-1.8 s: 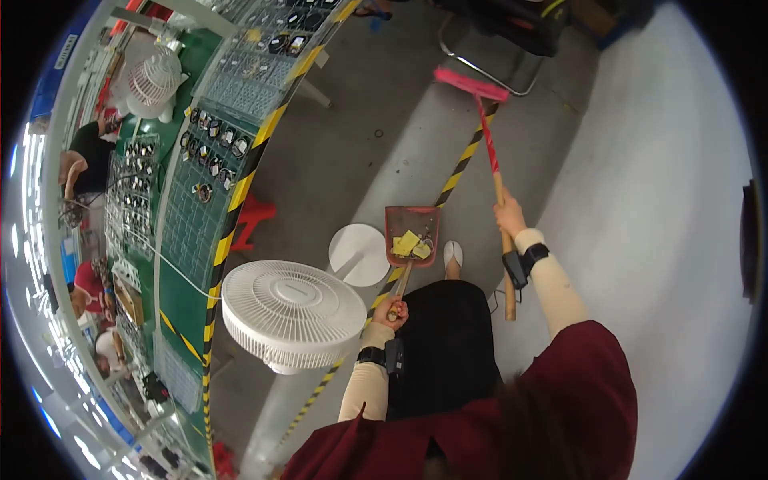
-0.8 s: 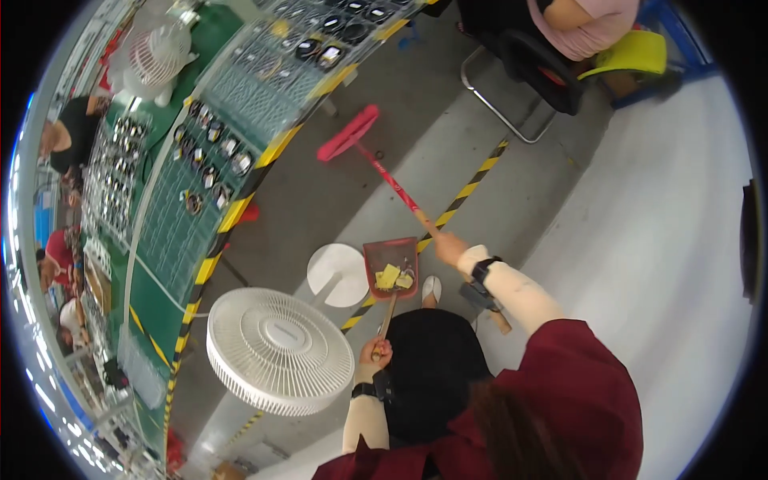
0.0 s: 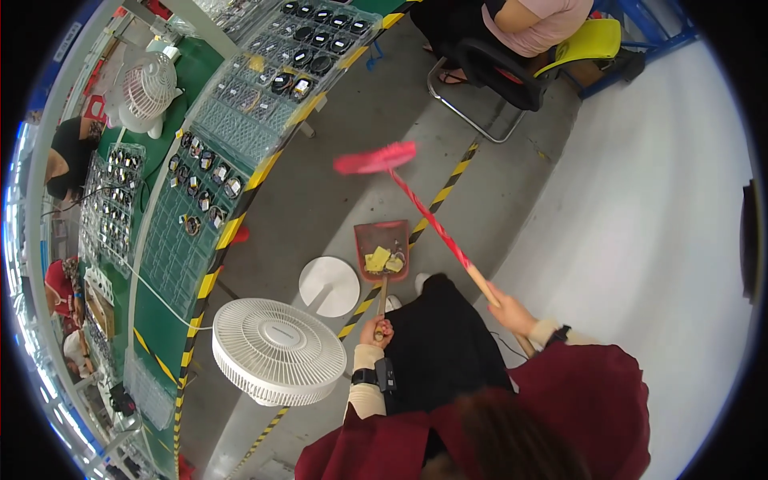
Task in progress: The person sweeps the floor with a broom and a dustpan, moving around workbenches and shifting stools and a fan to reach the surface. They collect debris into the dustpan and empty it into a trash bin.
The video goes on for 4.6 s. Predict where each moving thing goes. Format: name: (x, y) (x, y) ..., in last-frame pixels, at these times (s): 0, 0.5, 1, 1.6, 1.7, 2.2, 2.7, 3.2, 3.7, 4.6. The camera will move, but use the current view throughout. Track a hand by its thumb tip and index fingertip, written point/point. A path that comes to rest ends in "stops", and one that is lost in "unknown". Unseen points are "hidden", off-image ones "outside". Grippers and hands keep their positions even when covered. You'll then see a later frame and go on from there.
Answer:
pink broom with wooden handle: (442, 233) (412, 99) (454, 166) (456, 136) (458, 160) (435, 143) (356, 103) (443, 194) (347, 161) (343, 196)
red dustpan with long wooden handle: (383, 252) (394, 172) (392, 163) (394, 175) (393, 176) (382, 183) (378, 185) (376, 191) (358, 218) (345, 233)
yellow paper scraps and debris: (383, 260) (396, 179) (394, 169) (392, 180) (392, 181) (385, 189) (381, 189) (375, 191) (363, 221) (348, 237)
left hand: (381, 315)/(379, 319) (393, 242)/(392, 248) (392, 224)/(391, 227) (390, 242)/(388, 244) (391, 240)/(389, 242) (388, 257)/(386, 256) (385, 258)/(384, 257) (387, 260)/(387, 257) (390, 285)/(390, 283) (392, 282)/(391, 279)
right hand: (491, 306)/(491, 282) (428, 127)/(427, 111) (524, 214)/(514, 194) (494, 179)/(487, 158) (513, 212)/(505, 191) (499, 182)/(489, 162) (373, 119)/(363, 102) (546, 206)/(531, 195) (379, 169)/(360, 158) (396, 189)/(377, 183)

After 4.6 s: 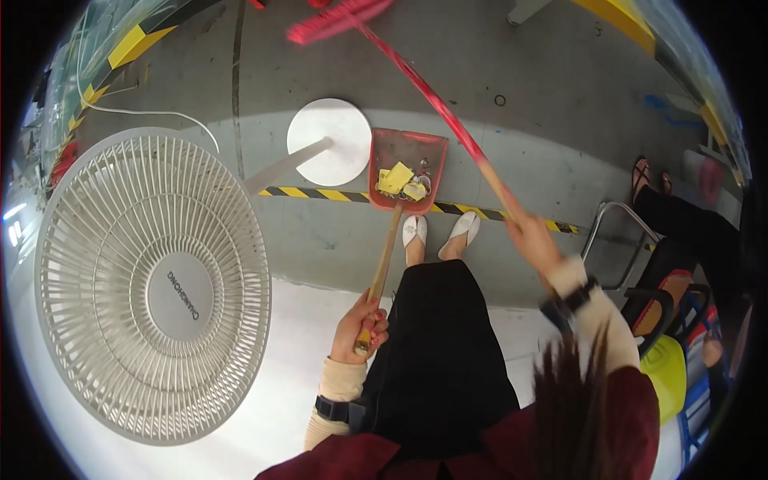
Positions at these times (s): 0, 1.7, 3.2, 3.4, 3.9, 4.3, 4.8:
pink broom with wooden handle: (462, 134) (513, 333) (597, 381) (581, 377) (530, 398) (511, 421) (595, 366)
red dustpan with long wooden handle: (406, 173) (473, 209) (592, 298) (589, 301) (579, 323) (569, 346) (569, 348)
yellow paper scraps and debris: (402, 181) (462, 213) (588, 295) (585, 298) (576, 321) (567, 344) (566, 348)
left hand: (375, 303)/(378, 290) (375, 298)/(371, 289) (531, 318)/(528, 313) (538, 320)/(535, 315) (523, 350)/(521, 343) (524, 365)/(522, 358) (529, 371)/(526, 370)
right hand: (511, 223)/(511, 188) (487, 444)/(506, 419) (555, 417)/(573, 408) (539, 422)/(553, 410) (456, 479)/(476, 467) (432, 479)/(450, 472) (562, 379)/(577, 377)

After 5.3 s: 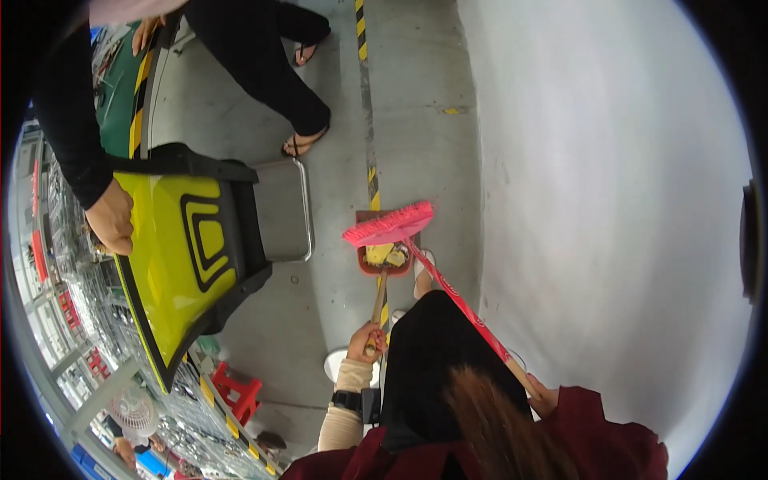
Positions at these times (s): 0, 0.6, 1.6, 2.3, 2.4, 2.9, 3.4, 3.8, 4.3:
pink broom with wooden handle: (458, 302) (469, 107) (454, 64) (434, 15) (431, 25) (372, 3) (335, 0) (323, 5) (372, 29)
red dustpan with long wooden handle: (385, 248) (393, 202) (404, 80) (360, 48) (363, 52) (342, 44) (298, 35) (293, 43) (291, 42)
yellow paper scraps and debris: (385, 254) (390, 210) (402, 86) (357, 52) (361, 57) (339, 49) (297, 39) (295, 46) (292, 44)
small waste bin with pink liner: (249, 34) (249, 34) (249, 34) (249, 34) (249, 34) (249, 34) (246, 22) (228, 37) (228, 37)
left hand: (377, 323)/(375, 328) (375, 286)/(372, 287) (404, 134)/(400, 138) (366, 74)/(365, 75) (370, 78)/(369, 79) (362, 72)/(361, 73) (323, 53)/(323, 55) (309, 64)/(310, 66) (295, 65)/(295, 65)
right hand: (525, 386)/(528, 360) (483, 151)/(487, 134) (506, 120)/(503, 103) (483, 40)/(477, 34) (472, 50)/(468, 43) (411, 14)/(406, 9) (364, 7)/(357, 0) (357, 7)/(347, 1) (457, 4)/outside

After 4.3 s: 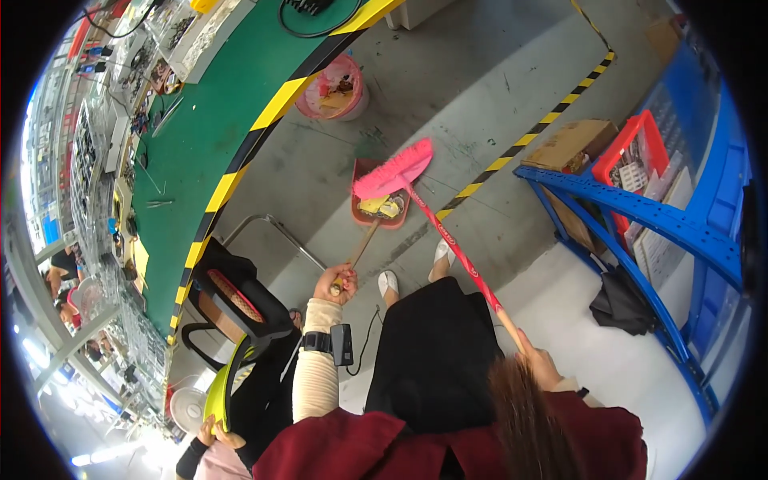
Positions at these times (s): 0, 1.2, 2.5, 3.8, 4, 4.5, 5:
pink broom with wooden handle: (463, 259) (444, 250) (514, 96) (431, 311) (493, 297) (620, 158) (631, 67)
red dustpan with long wooden handle: (380, 202) (352, 221) (383, 205) (380, 235) (417, 214) (549, 85) (588, 11)
yellow paper scraps and debris: (379, 206) (352, 225) (376, 211) (370, 239) (401, 221) (539, 88) (578, 7)
left hand: (348, 262)/(345, 270) (336, 304)/(334, 307) (342, 303)/(341, 300) (336, 292)/(335, 297) (353, 281)/(353, 284) (485, 145)/(476, 147) (556, 32)/(554, 29)
right hand: (520, 352)/(524, 327) (529, 329)/(523, 302) (508, 136)/(517, 117) (456, 426)/(468, 395) (484, 420)/(503, 384) (599, 291)/(607, 258) (627, 102)/(628, 106)

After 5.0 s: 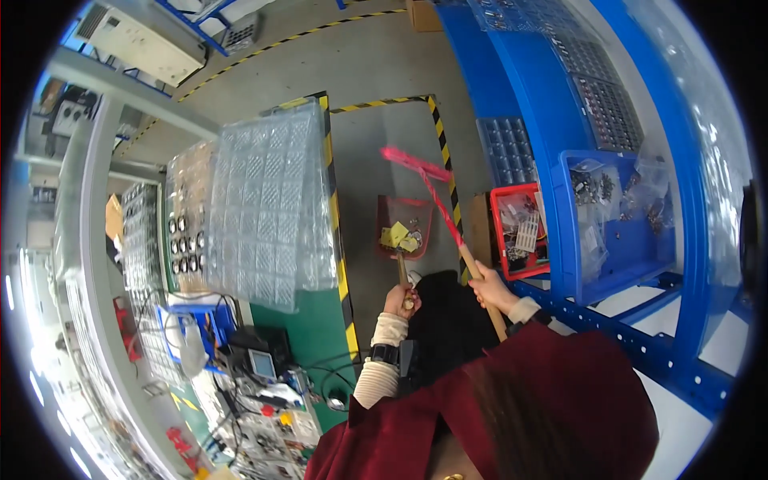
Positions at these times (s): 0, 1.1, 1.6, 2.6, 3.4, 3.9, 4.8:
pink broom with wooden handle: (455, 233) (447, 121) (395, 62) outside (184, 36) (148, 73) (121, 115)
red dustpan with long wooden handle: (404, 228) (399, 134) (387, 107) (252, 23) (97, 99) (80, 185) (89, 215)
yellow paper scraps and debris: (400, 238) (392, 140) (382, 112) (253, 27) (99, 98) (80, 188) hidden
left hand: (411, 283)/(409, 287) (397, 166)/(396, 168) (395, 137)/(391, 137) (272, 35)/(272, 36) (117, 94)/(119, 93) (103, 163)/(104, 166) (121, 158)/(114, 169)
right hand: (470, 283)/(475, 260) (465, 155)/(463, 139) unknown

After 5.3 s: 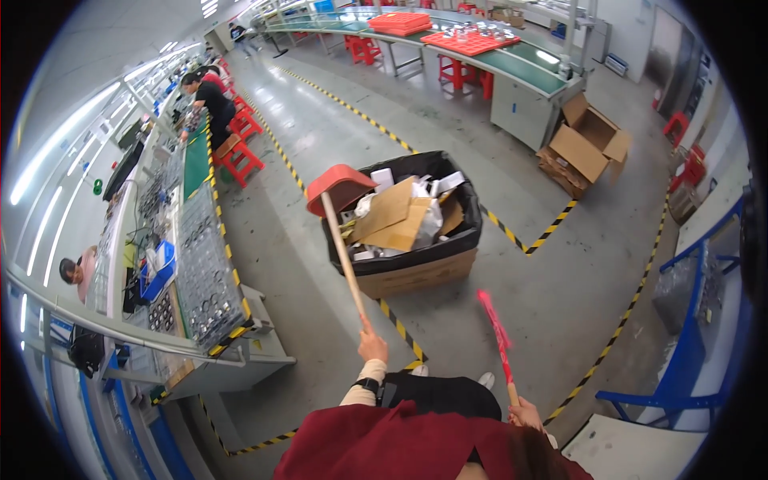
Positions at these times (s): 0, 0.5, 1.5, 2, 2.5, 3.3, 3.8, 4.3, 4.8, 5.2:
pink broom with wooden handle: (505, 362) (560, 352) (648, 287) (680, 244) (688, 192) (672, 128) (656, 111) (655, 125) (644, 110) (617, 97)
red dustpan with long wooden handle: (338, 192) (375, 173) (640, 191) (680, 179) (681, 134) (650, 114) (640, 118) (637, 119) (630, 113) (621, 115)
left hand: (378, 338)/(360, 316) (412, 293)/(390, 281) (610, 214)/(611, 217) (668, 189)/(667, 190) (675, 143)/(674, 144) (648, 116)/(648, 117) (640, 121)/(640, 120) (640, 122)/(640, 122) (638, 120)/(638, 120) (631, 122)/(633, 122)
right hand: (510, 408)/(511, 398) (563, 392)/(564, 387) (645, 317)/(644, 317) (681, 262)/(680, 261) (692, 206)/(692, 206) (676, 135)/(675, 136) (658, 116)/(658, 116) (668, 130)/(665, 130) (668, 117)/(663, 114) (635, 105)/(629, 102)

